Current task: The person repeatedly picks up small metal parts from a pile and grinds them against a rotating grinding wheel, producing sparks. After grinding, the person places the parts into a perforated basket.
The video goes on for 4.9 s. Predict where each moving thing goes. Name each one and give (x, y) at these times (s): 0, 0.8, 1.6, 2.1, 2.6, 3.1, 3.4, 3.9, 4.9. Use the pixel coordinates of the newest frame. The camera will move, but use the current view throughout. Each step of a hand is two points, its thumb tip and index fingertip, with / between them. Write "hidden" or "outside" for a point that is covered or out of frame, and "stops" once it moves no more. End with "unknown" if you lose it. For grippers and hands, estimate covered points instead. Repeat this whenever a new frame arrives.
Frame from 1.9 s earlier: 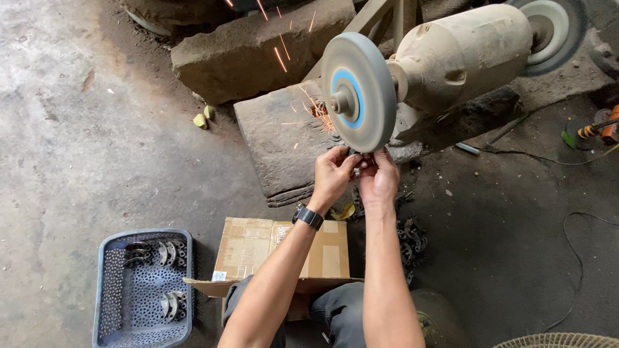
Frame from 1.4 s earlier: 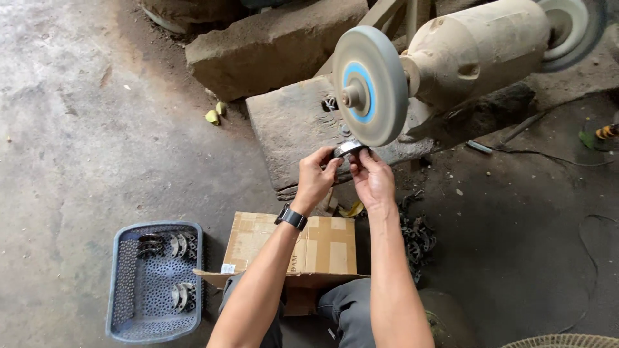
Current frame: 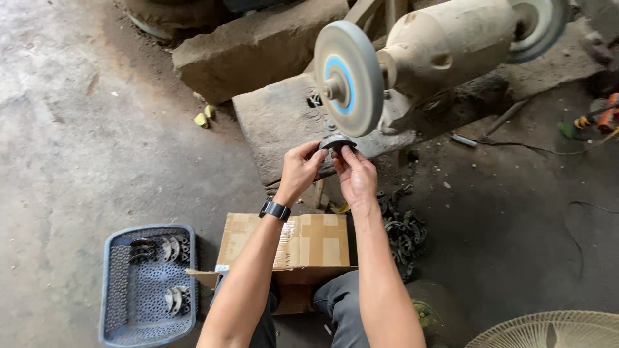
curved metal brake shoe: (338, 142) (337, 143) (342, 144) (342, 143) (327, 142) (268, 193) (256, 237) (169, 233) (189, 229)
left hand: (325, 151)/(325, 145) (331, 152)/(327, 166) (326, 151)/(328, 138) (331, 148)/(335, 135) (312, 154)/(311, 142) (264, 225)/(264, 206) (255, 270)/(250, 253) (178, 262)/(175, 246) (185, 245)/(187, 241)
right hand: (348, 147)/(343, 144) (350, 144)/(348, 142) (353, 150)/(348, 146) (356, 147)/(350, 142) (341, 145)/(337, 141) (278, 178)/(269, 183) (265, 223)/(256, 222) (186, 227)/(177, 219) (194, 208)/(193, 205)

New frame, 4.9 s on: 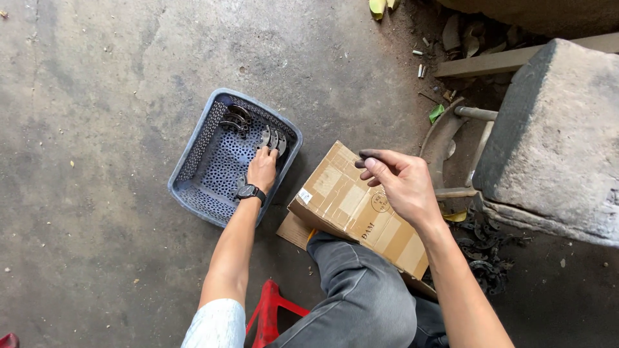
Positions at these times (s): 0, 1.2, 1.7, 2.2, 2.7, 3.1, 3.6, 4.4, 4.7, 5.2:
curved metal brake shoe: (280, 143) (271, 182) stops
curved metal brake shoe: hidden hidden hidden (451, 226) (501, 261) (539, 299) (536, 252) (546, 225) (552, 217) (554, 213)
left hand: (271, 159)/(274, 155) outside/(583, 343) (540, 346)/(550, 326) (546, 336)/(553, 316) (526, 295)/(540, 280) (523, 309)/(523, 299) (542, 268)/(534, 266) (550, 237)/(560, 225) (563, 231)/(560, 220) (561, 226)/(563, 216)
right hand: (369, 161)/(361, 153) (486, 285)/(486, 286) (448, 229)/(440, 232) (451, 228)/(451, 232) (516, 254)/(503, 253) (548, 304)/(550, 282) (540, 245)/(536, 238) (544, 232)/(548, 223) (557, 227)/(553, 216) (560, 223)/(560, 211)

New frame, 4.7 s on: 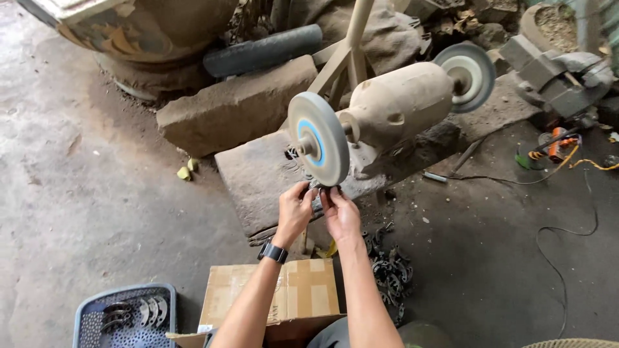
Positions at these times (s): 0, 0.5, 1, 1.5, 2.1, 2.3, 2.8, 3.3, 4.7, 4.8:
curved metal brake shoe: (318, 187) (310, 185) (320, 185) (320, 185) (323, 189) (314, 187) (321, 188) (309, 187) (306, 185) (303, 185)
left hand: (315, 192)/(314, 187) (306, 190)/(305, 184) (313, 190)/(312, 183) (317, 190)/(316, 184) (321, 193)/(320, 186) (310, 198)/(309, 189) (316, 196)/(314, 188) (298, 197)/(295, 187) (299, 197)/(296, 195) (291, 199)/(290, 193)
right hand: (335, 189)/(331, 184) (327, 187)/(325, 180) (337, 188)/(334, 181) (338, 186)/(335, 180) (341, 186)/(339, 179) (328, 186)/(325, 181) (336, 186)/(333, 182) (321, 188)/(317, 184) (320, 185)/(316, 181) (314, 187)/(310, 184)

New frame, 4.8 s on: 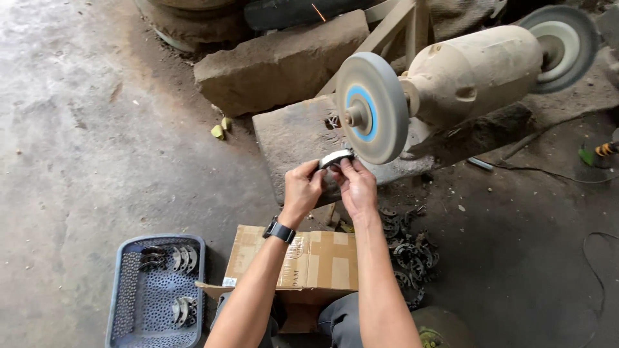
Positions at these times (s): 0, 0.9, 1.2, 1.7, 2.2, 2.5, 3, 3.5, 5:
left hand: (322, 171)/(322, 164) (338, 166)/(336, 156) (321, 167)/(320, 158) (329, 170)/(330, 162) (332, 170)/(330, 160) (333, 169)/(332, 157) (336, 166)/(336, 155) (318, 172)/(318, 161) (323, 171)/(323, 160)
right hand: (347, 161)/(343, 156) (361, 161)/(360, 156) (347, 160)/(343, 156) (353, 161)/(350, 157) (356, 162)/(353, 158) (358, 162)/(355, 158) (361, 162)/(358, 158) (344, 165)/(340, 160) (347, 162)/(343, 158)

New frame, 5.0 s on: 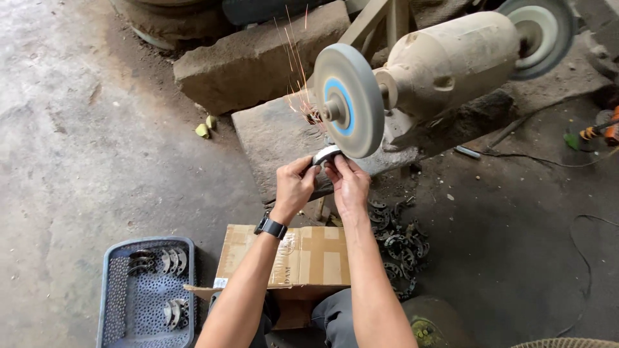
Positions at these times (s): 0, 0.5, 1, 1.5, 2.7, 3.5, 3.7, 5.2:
curved metal brake shoe: (327, 154) (333, 151) (320, 155) (348, 159) (347, 155) (351, 158) (358, 164) (360, 162)
left hand: (316, 167)/(316, 156) (320, 163)/(318, 153) (305, 167)/(304, 155) (345, 168)/(348, 170) (342, 168)/(347, 163) (349, 166)/(352, 160) (356, 162)/(359, 162) (358, 165)/(354, 169)
right hand: (340, 157)/(336, 153) (346, 156)/(342, 153) (334, 160)/(330, 154) (368, 154)/(363, 149) (362, 151)/(359, 145) (371, 153)/(368, 149) (379, 152)/(375, 149) (379, 152)/(376, 148)

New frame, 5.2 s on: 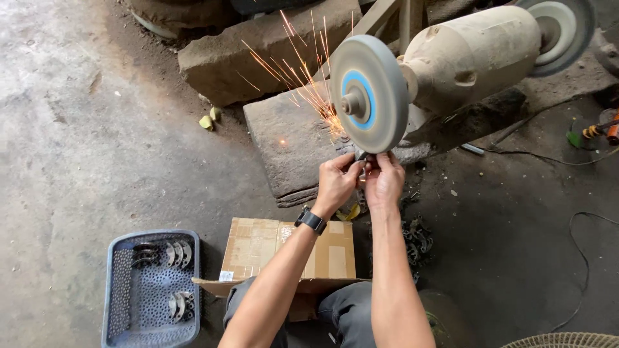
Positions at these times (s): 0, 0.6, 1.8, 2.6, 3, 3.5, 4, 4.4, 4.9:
curved metal brake shoe: (362, 158) (336, 147) (324, 150) (325, 145) (324, 145) (325, 145) (329, 143) (329, 144) (316, 147)
left hand: (360, 161)/(356, 165) (325, 158)/(324, 150) (310, 159)/(310, 148) (315, 157)/(315, 147) (316, 156)/(315, 148) (315, 156)/(315, 147) (316, 154)/(315, 147) (318, 154)/(317, 144) (301, 157)/(299, 145)
right hand: (381, 148)/(379, 144) (350, 149)/(347, 144) (335, 155)/(331, 149) (338, 148)/(334, 144) (338, 149)/(335, 143) (338, 149)/(333, 145) (339, 148)/(335, 144) (342, 149)/(338, 145) (329, 151)/(324, 147)

